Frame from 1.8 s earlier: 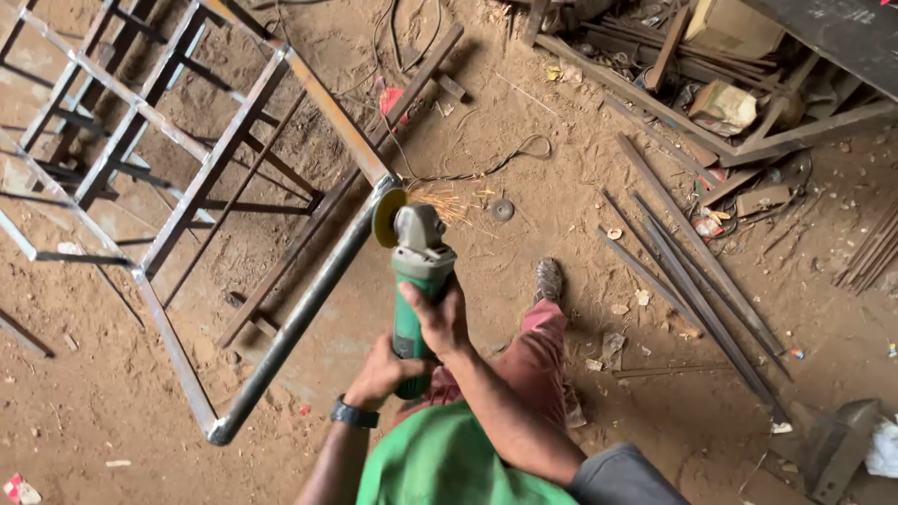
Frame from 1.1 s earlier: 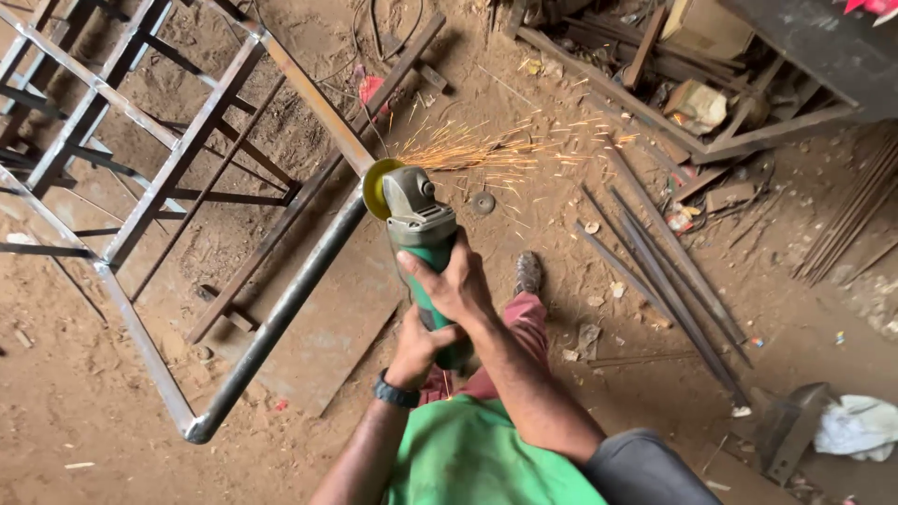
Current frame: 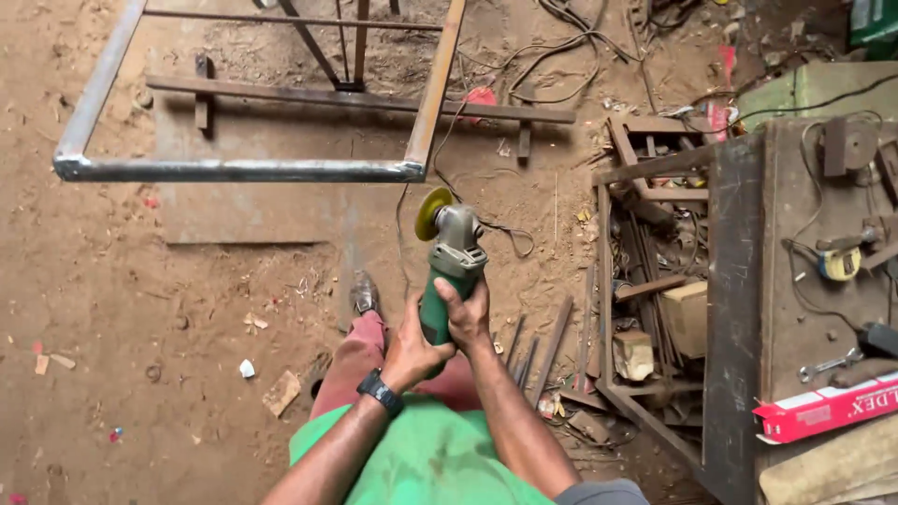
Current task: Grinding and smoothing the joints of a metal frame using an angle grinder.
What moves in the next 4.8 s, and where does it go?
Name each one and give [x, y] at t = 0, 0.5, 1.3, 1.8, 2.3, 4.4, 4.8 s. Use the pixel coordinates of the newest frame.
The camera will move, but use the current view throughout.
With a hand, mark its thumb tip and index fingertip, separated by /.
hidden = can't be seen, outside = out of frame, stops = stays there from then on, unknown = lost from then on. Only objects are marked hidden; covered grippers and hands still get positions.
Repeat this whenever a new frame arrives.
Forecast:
left hand: [453, 341]/[426, 289] [464, 332]/[418, 287] [479, 345]/[467, 306] [476, 361]/[469, 336] [346, 331]/[354, 282] unknown
right hand: [437, 284]/[448, 252] [450, 275]/[444, 256] [418, 280]/[463, 237] [448, 285]/[475, 262] [390, 281]/[409, 261] [403, 272]/[441, 263] [394, 267]/[434, 262]

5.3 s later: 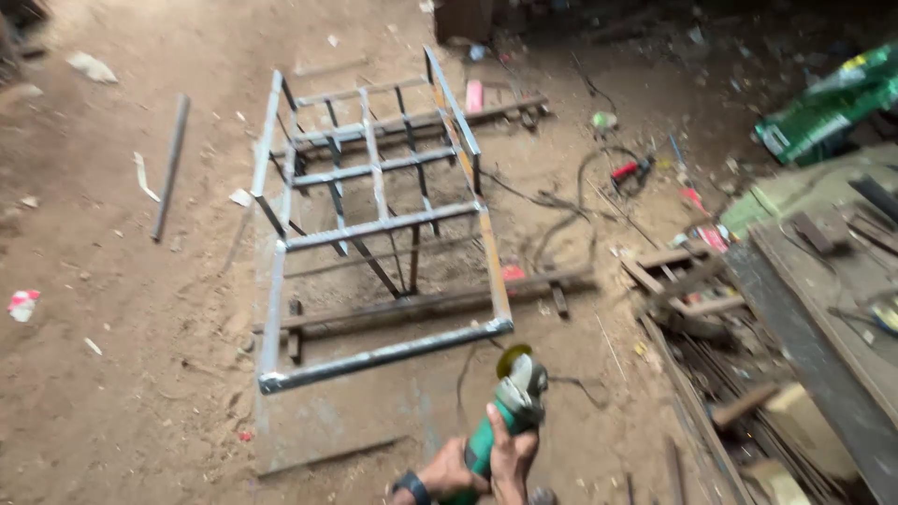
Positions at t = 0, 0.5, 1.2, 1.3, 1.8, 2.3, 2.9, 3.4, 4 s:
left hand: [487, 485]/[486, 459] [498, 488]/[491, 442] [515, 489]/[508, 446] [519, 487]/[512, 444] [536, 483]/[520, 458] [572, 461]/[549, 443] [422, 482]/[422, 438] [456, 473]/[439, 414] [505, 499]/[469, 444]
right hand: [491, 411]/[512, 395] [483, 409]/[508, 399] [485, 408]/[515, 396] [489, 407]/[519, 397] [512, 399]/[509, 391] [532, 388]/[521, 382] [462, 405]/[457, 395] [506, 393]/[467, 379] [525, 412]/[481, 399]

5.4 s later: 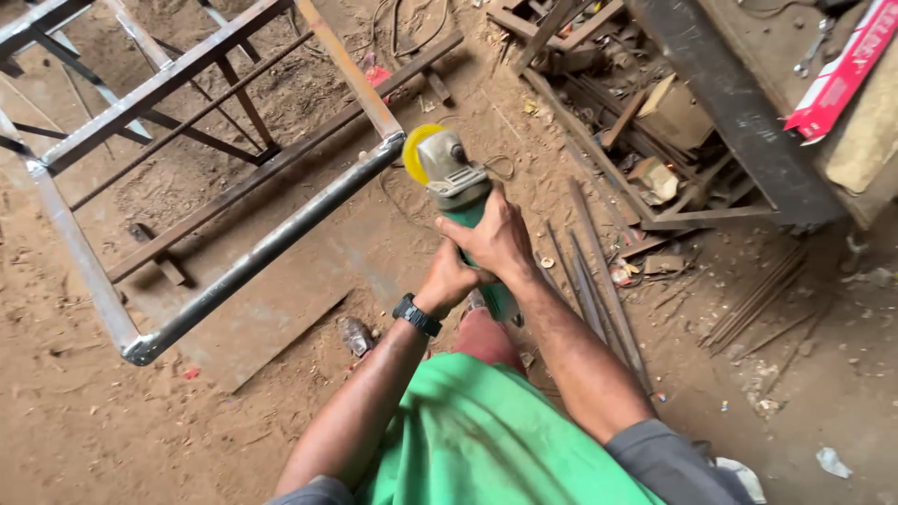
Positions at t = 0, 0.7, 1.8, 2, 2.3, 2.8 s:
left hand: [495, 277]/[476, 234] [506, 229]/[503, 209] [510, 200]/[509, 183] [486, 239]/[487, 206] [323, 332]/[318, 291] [364, 353]/[337, 288]
right hand: [442, 223]/[481, 186] [439, 190]/[466, 163] [429, 162]/[463, 126] [408, 202]/[437, 156] [242, 330]/[255, 253] [251, 311]/[267, 248]

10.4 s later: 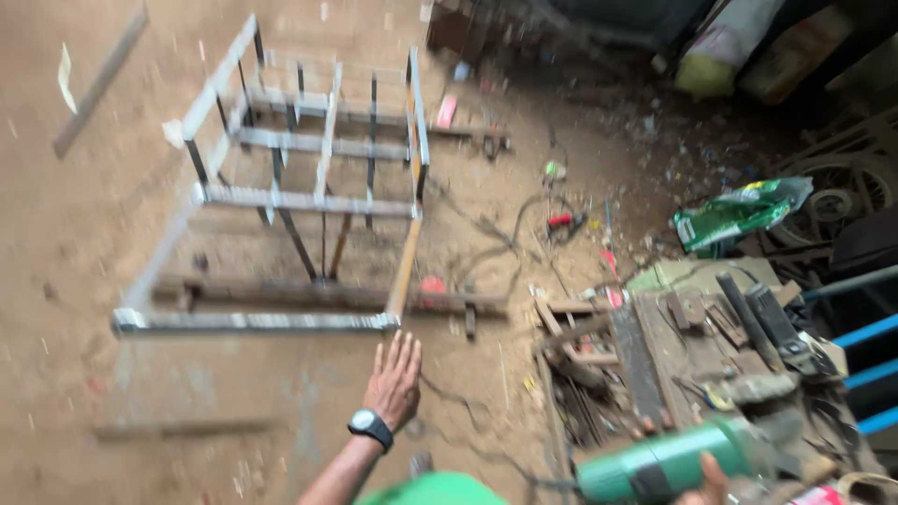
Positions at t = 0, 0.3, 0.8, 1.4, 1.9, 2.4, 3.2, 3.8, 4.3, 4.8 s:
left hand: [411, 381]/[415, 342] [527, 454]/[502, 412] [477, 431]/[466, 419] [433, 459]/[421, 420] [425, 470]/[411, 426] [420, 466]/[416, 416] [447, 453]/[425, 423] [453, 442]/[434, 429] [463, 397]/[449, 386] [473, 399]/[457, 390]
right hand: [703, 443]/[692, 401] [562, 370]/[575, 344] [431, 367]/[455, 329] [381, 415]/[406, 378] [383, 409]/[414, 379] [385, 407]/[420, 373] [407, 399]/[430, 381] [413, 398]/[420, 387] [424, 361]/[434, 331] [427, 364]/[433, 328]

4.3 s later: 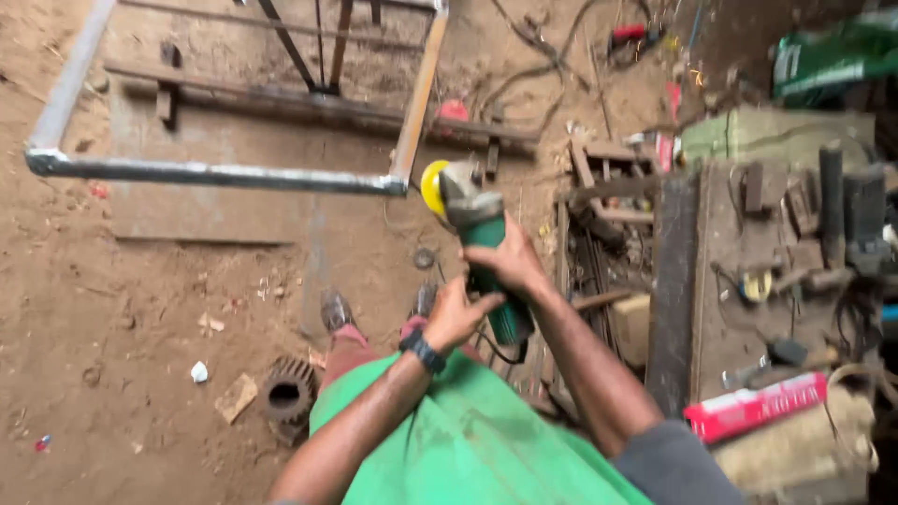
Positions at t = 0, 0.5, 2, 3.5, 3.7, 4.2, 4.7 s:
left hand: [502, 299]/[488, 280] [513, 303]/[496, 286] [549, 323]/[543, 272] [294, 290]/[312, 222] [319, 293]/[337, 230] [404, 339]/[443, 274] [492, 353]/[511, 326]
right hand: [466, 257]/[481, 219] [468, 260]/[480, 215] [565, 258]/[566, 232] [245, 208]/[293, 171] [274, 212]/[328, 181] [413, 252]/[455, 248] [560, 298]/[537, 249]

